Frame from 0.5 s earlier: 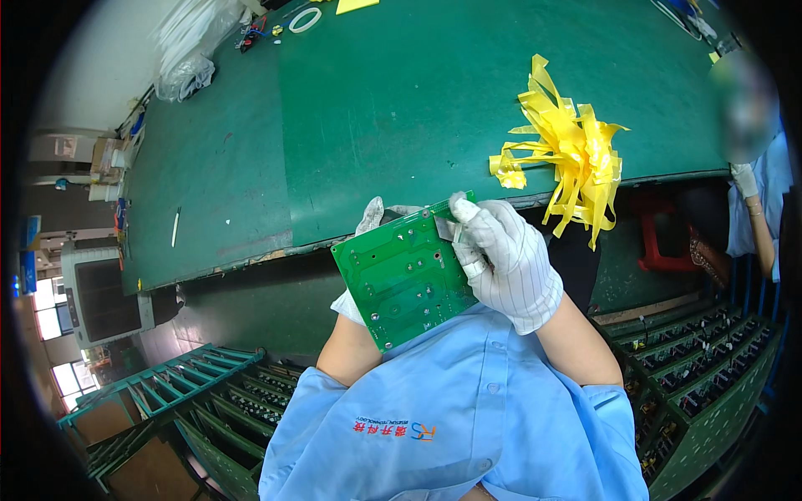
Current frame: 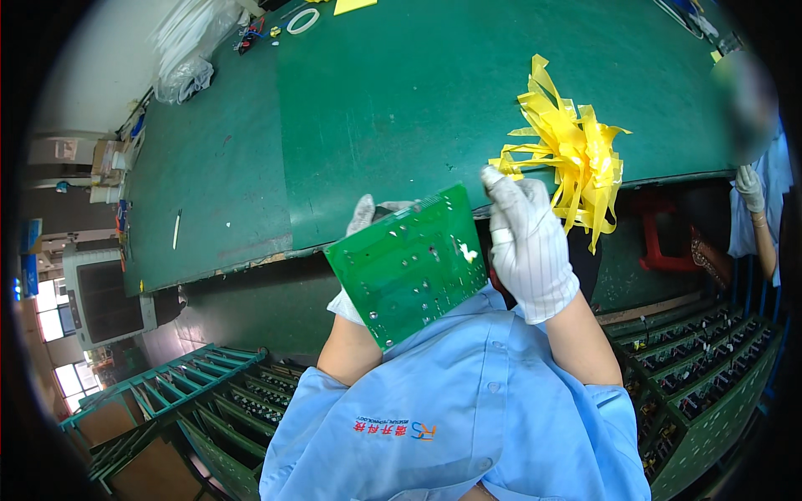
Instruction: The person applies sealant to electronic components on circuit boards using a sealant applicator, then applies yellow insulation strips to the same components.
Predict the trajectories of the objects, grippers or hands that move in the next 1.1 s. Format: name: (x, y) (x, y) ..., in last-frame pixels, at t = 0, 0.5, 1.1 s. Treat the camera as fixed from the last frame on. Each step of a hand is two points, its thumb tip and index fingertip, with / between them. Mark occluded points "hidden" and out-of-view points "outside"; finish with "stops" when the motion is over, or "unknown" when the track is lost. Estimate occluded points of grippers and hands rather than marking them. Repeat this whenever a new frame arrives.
green circuit board: (407, 266) (376, 169) (658, 93)
left hand: (368, 203)/(409, 202) (297, 131)/(366, 99) (674, 70)/(654, 58)
right hand: (494, 214)/(486, 174) (506, 242)/(506, 209) (577, 298)/(581, 281)

